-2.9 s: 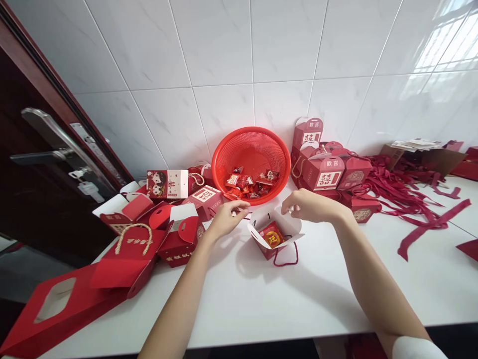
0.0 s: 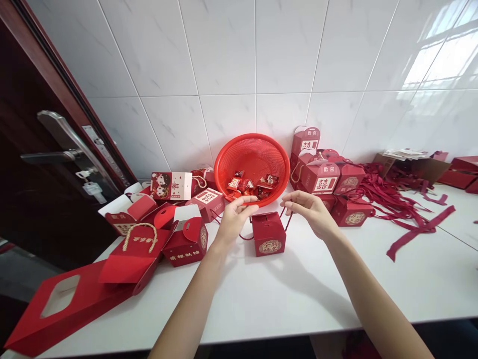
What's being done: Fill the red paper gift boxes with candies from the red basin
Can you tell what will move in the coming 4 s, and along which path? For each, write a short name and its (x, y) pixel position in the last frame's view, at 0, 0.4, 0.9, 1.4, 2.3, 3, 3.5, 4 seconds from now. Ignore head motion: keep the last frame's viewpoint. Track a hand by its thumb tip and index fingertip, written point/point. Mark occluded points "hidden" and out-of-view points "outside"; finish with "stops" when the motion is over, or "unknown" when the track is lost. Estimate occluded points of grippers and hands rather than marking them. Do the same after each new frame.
red gift box with red cord handles: (269, 234) (272, 246) (342, 243) (388, 216) (382, 210) stops
red gift box with gold lettering: hidden hidden hidden hidden (260, 229) (263, 226) (271, 229) (270, 235)
left hand: (259, 206)/(258, 199) (292, 214)/(294, 196) (271, 250)/(274, 248) (278, 276)/(284, 275) (241, 229)/(240, 217) (256, 217)/(253, 215) (260, 234)/(268, 240) (271, 241)/(272, 228)
right hand: (284, 202)/(283, 202) (271, 218)/(274, 220) (371, 198)/(374, 202) (395, 177)/(399, 185) (329, 170)/(328, 168) (268, 209)/(267, 206) (279, 213)/(276, 216) (287, 227)/(287, 222)

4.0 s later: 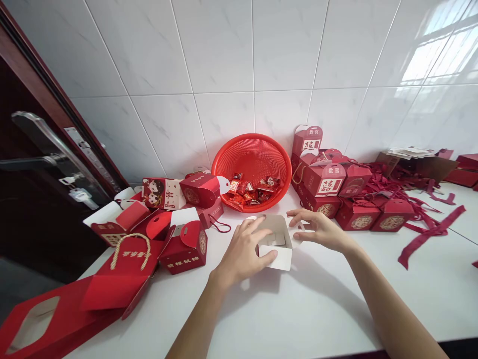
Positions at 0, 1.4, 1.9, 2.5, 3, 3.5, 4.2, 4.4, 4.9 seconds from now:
bunch of red wrapped candies: hidden hidden hidden hidden (261, 172) (272, 179) (274, 179) (291, 172) (302, 159)
right hand: (292, 236)/(291, 230) (306, 202)/(299, 202) (303, 204)/(297, 205) (297, 209)/(293, 209) (296, 202)/(292, 203) (276, 177)/(277, 179) (276, 178)/(277, 178) (291, 169)/(292, 170) (297, 165)/(297, 160)

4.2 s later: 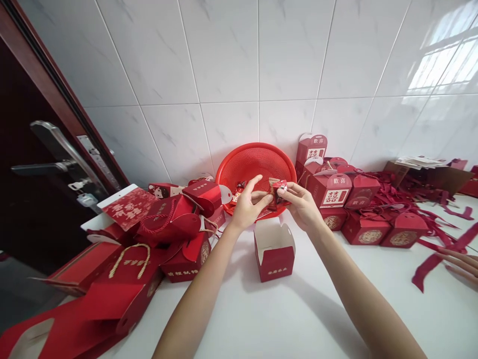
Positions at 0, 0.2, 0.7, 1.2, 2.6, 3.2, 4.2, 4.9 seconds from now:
red gift box with gold lettering: (274, 251) (274, 251) (274, 251) (274, 251) (281, 258) (279, 262) (282, 273) (303, 268)
bunch of red wrapped candies: (278, 190) (295, 186) (307, 174) (301, 186) (274, 266) (274, 266) hidden hidden
orange-red wrapped candy: hidden hidden (272, 197) (274, 217) hidden hidden hidden hidden
left hand: (270, 194)/(262, 177) (258, 193)/(262, 190) (273, 200)/(275, 202) (272, 214)/(277, 210) (266, 263)/(277, 221) (266, 275)/(281, 226) (285, 270)/(287, 252) (302, 263)/(291, 252)
right hand: (279, 189)/(281, 189) (295, 181)/(296, 181) (302, 178)/(301, 172) (299, 179)/(293, 176) (303, 257)/(287, 231) (304, 265)/(299, 258) (289, 272)/(286, 257) (299, 261)/(300, 245)

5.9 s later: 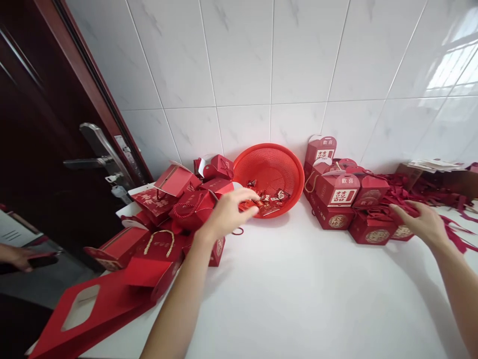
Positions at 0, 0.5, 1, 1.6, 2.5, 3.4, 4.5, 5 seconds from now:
red gift box with red and gold cords: (193, 208) (204, 214) (280, 221) (281, 233) (274, 241) (279, 239) stops
left hand: (255, 207)/(259, 201) (216, 193)/(216, 198) (269, 190)/(272, 183) (272, 211)/(277, 210) (261, 236)/(274, 232) (275, 210)/(270, 210) (267, 204)/(264, 203) (259, 194)/(262, 189)
right hand: (390, 201)/(397, 204) (336, 188)/(336, 183) (295, 196)/(289, 192) (284, 221)/(291, 227) (289, 247)/(279, 223) (289, 188)/(285, 185) (309, 178)/(309, 175) (303, 179)/(300, 179)

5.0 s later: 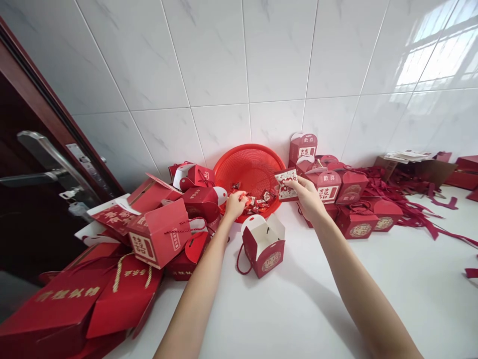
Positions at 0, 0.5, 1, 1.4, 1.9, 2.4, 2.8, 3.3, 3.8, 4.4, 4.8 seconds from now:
white and red patterned snack packet: (288, 184) (285, 187) (283, 187) (283, 188) (281, 188) (281, 207) (279, 209) (279, 208) (283, 208) (288, 204) (275, 210)
small red wrapped candy: hidden hidden hidden (262, 201) (255, 190) (256, 216) (235, 267) (211, 289) (221, 305) hidden hidden
left hand: (244, 198)/(247, 193) (251, 200)/(256, 196) (262, 201)/(261, 200) (262, 198)/(262, 198) (259, 189)/(257, 183) (263, 218)/(267, 210) (260, 228)/(264, 220) (220, 288)/(228, 270) (210, 325)/(221, 308) (265, 223)/(263, 220) (253, 239)/(257, 237)
right hand: (284, 182)/(281, 182) (279, 180)/(277, 183) (278, 181)/(277, 184) (278, 181)/(276, 184) (276, 182)/(272, 186) (271, 205)/(270, 210) (268, 208)/(268, 213) (270, 208)/(272, 213) (274, 208)/(270, 212) (280, 204)/(280, 209) (266, 210)/(267, 215)

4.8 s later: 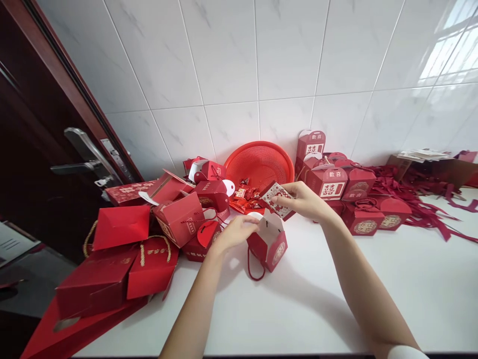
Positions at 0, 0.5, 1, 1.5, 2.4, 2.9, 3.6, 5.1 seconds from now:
red gift box with red and gold cords: (269, 241) (274, 237) (274, 236) (275, 233) (273, 240) (270, 236) (268, 238) (332, 222)
white and red patterned snack packet: (279, 200) (276, 214) (275, 236) (275, 236) hidden hidden hidden hidden
left hand: (258, 227)/(261, 226) (263, 241)/(270, 210) (263, 243)/(263, 208) (267, 240)/(265, 203) (264, 224)/(272, 222) (263, 228)/(267, 218) (262, 233)/(268, 223) (286, 236)/(289, 235)
right hand: (270, 199)/(271, 205) (268, 213)/(272, 218) (272, 214)/(268, 210) (283, 220)/(278, 208) (276, 229)/(276, 218) (281, 223)/(290, 233) (282, 238)/(289, 240) (354, 185)/(356, 193)

